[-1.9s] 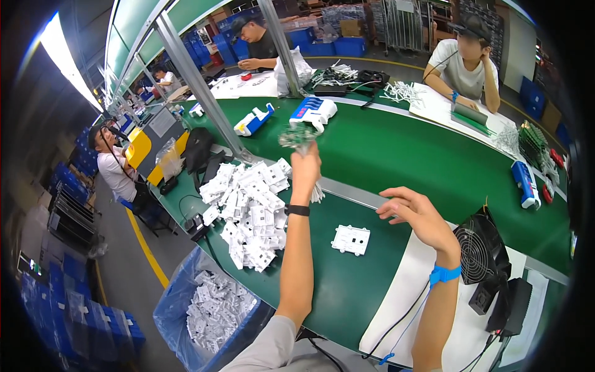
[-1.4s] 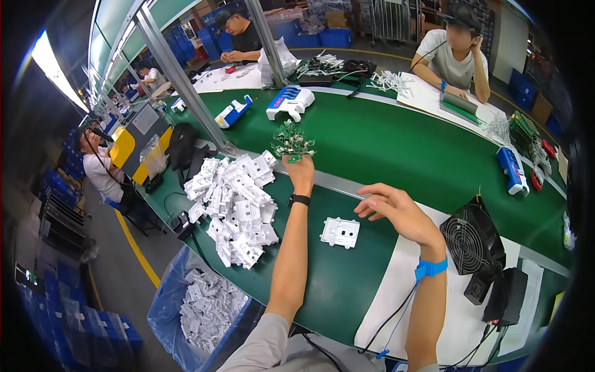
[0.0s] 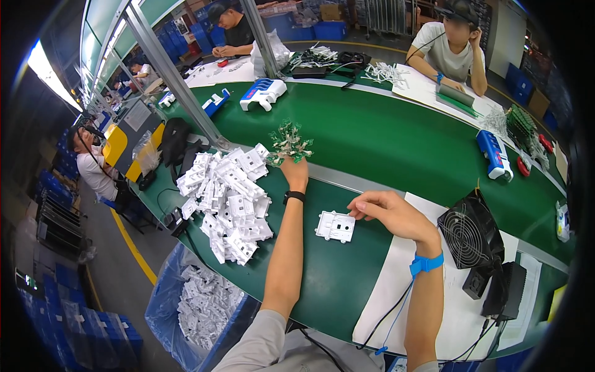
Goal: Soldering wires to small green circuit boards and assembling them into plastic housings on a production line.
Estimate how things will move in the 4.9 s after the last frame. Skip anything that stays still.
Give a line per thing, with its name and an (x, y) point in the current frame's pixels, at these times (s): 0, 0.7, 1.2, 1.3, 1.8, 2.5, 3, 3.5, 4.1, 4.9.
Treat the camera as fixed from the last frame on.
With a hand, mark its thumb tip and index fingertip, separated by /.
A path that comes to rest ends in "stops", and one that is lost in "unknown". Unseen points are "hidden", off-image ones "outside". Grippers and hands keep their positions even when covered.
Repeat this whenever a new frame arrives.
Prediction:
bundle of white wires with green circuit boards: (292, 153) (300, 147) (272, 148) (281, 152) (288, 151) (281, 144) (283, 144) (324, 143) (306, 139) (340, 140)
left hand: (298, 151)/(296, 145) (305, 148)/(302, 152) (287, 144)/(283, 145) (288, 149)/(283, 148) (283, 146)/(280, 140) (290, 131)/(293, 139) (284, 115)/(281, 142) (340, 114)/(330, 148) (310, 109)/(303, 142) (356, 126)/(335, 154)
right hand: (358, 205)/(352, 210) (354, 210)/(348, 211) (345, 212)/(342, 205) (356, 210)/(349, 206) (552, 280)/(535, 272) unknown

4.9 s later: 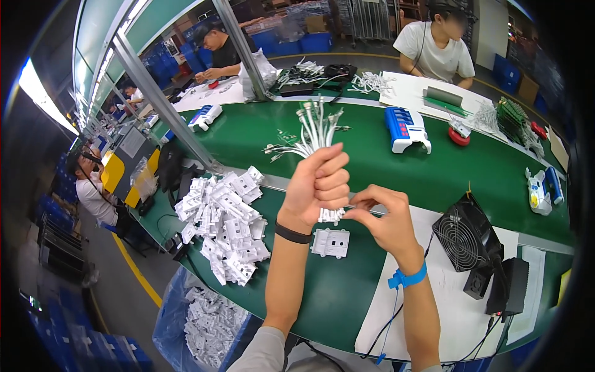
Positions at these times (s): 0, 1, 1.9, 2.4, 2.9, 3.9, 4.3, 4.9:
bundle of white wires with green circuit boards: (318, 158) (369, 182) (355, 171) (421, 189) (454, 192) (390, 194) (390, 191) (355, 175)
left hand: (333, 143)/(314, 173) (390, 169)/(381, 196) (376, 168)/(375, 178) (412, 202)/(410, 195) (416, 221)/(410, 178) (417, 197)/(412, 174) (413, 188)/(411, 174) (378, 161)/(374, 165)
right hand: (345, 214)/(356, 204) (392, 187)/(382, 189) (363, 192)/(367, 162) (397, 183)/(393, 175) (470, 157)/(464, 191) (380, 197)/(374, 195) (383, 192)/(376, 187) (362, 197)/(361, 200)

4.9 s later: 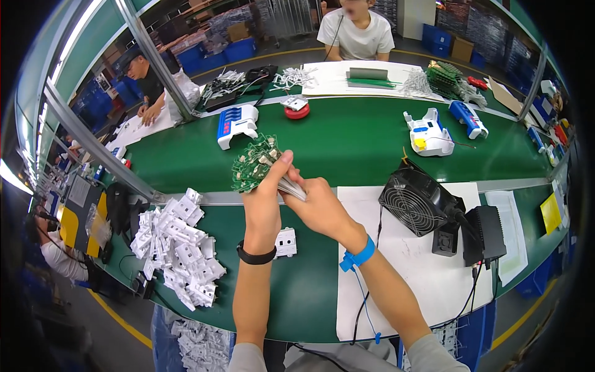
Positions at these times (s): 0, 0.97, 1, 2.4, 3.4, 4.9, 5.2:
bundle of white wires with green circuit boards: (271, 175) (285, 177) (284, 181) (328, 221) (267, 181) (236, 233) (245, 237)
left hand: (287, 155)/(286, 160) (315, 168)/(326, 183) (316, 169)/(326, 186) (346, 195)/(335, 197) (278, 151)/(268, 182) (233, 232)/(224, 226) (244, 229)/(232, 223)
right hand: (287, 194)/(288, 196) (295, 195)/(283, 182) (295, 196)/(284, 182) (300, 211)/(297, 190) (291, 201)/(297, 206) (293, 195)/(293, 193) (278, 213)/(279, 205)

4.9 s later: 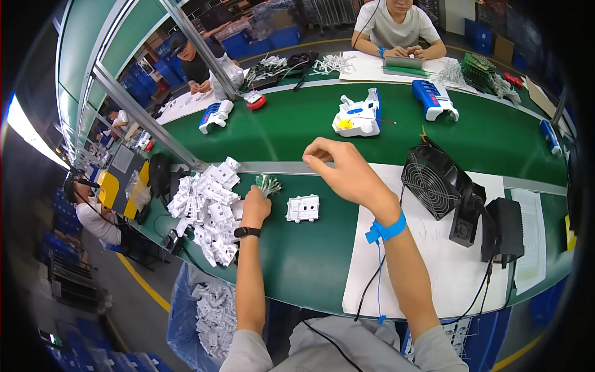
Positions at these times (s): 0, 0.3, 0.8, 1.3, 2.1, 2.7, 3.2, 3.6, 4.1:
bundle of white wires with green circuit boards: (262, 193) (268, 195) (274, 199) stops
white plastic housing: (302, 208) (302, 208) (309, 196) (309, 170) (315, 194) (321, 196) (323, 196) (327, 193) (330, 192)
small green circuit board with white wire: hidden hidden hidden (263, 173) (301, 168) (320, 174) (323, 173) (327, 173) (331, 174)
left hand: (263, 197)/(256, 192) (273, 195)/(263, 189) (272, 198)/(269, 196) (262, 187)/(269, 182) (305, 180)/(310, 184) (307, 181)/(323, 185) (307, 180)/(324, 186) (310, 178)/(326, 186) (314, 176)/(325, 189)
right hand: (307, 157)/(310, 157) (296, 173)/(299, 168) (313, 210)/(317, 176) (305, 185)/(313, 149) (304, 171)/(301, 162) (341, 137)/(339, 142) (330, 168)/(334, 171) (334, 169)/(338, 171) (339, 168)/(342, 167)

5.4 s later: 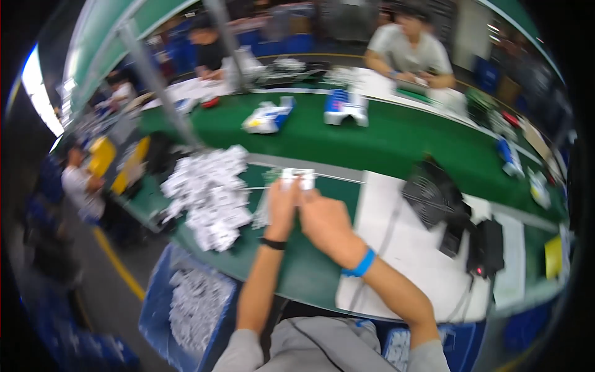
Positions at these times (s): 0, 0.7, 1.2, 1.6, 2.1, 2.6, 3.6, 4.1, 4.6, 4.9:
white plastic housing: (297, 180) (356, 237) (355, 238) (356, 241) (353, 247) stops
small green circuit board with white wire: (298, 177) (365, 236) (363, 234) (364, 236) (360, 248) (363, 252) stops
black soldering iron: (475, 245) (479, 235) (476, 234) (487, 237) (463, 288) (414, 253) (405, 259) (404, 259) (403, 259) (408, 259)
left hand: (299, 182)/(298, 185) (361, 236)/(362, 222) (359, 236)/(361, 222) (360, 238)/(363, 223) (356, 246)/(364, 229) (350, 266)/(358, 251) (350, 268)/(359, 252) (348, 265)/(361, 250) stops
right hand: (306, 211)/(304, 197) (464, 228)/(470, 227) (470, 220)/(473, 222) (481, 224)/(482, 229) (464, 279)/(468, 282) (408, 250)/(415, 252) (400, 257)/(408, 261) (397, 258)/(406, 260) (396, 259)/(406, 260) (402, 259)/(411, 261)

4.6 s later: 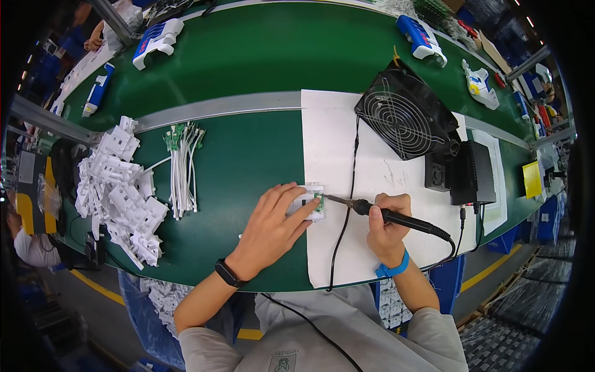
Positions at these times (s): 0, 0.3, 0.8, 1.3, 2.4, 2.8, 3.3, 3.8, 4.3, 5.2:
small green circuit board with white wire: (320, 202) (319, 202) (315, 200) (316, 200) (320, 191) (319, 191) stops
black soldering iron: (386, 214) (392, 212) (381, 223) (380, 224) (403, 205) (386, 209) (380, 224) (366, 224) (360, 228) (377, 224)
left hand: (305, 222)/(316, 201) (300, 218)/(316, 198) (293, 216)/(313, 199) (295, 216)/(313, 198) (308, 222)/(306, 198) (305, 233)/(312, 208) (305, 237)/(307, 216) (306, 237)/(306, 219) unknown
right hand: (368, 205)/(380, 204) (375, 203)/(386, 203) (358, 218)/(374, 212) (360, 219)/(373, 215) (388, 198)/(404, 199) (372, 212)/(389, 202) (363, 222)/(380, 215) (344, 223)/(360, 214) (342, 225)/(357, 216) (359, 220)/(374, 216)

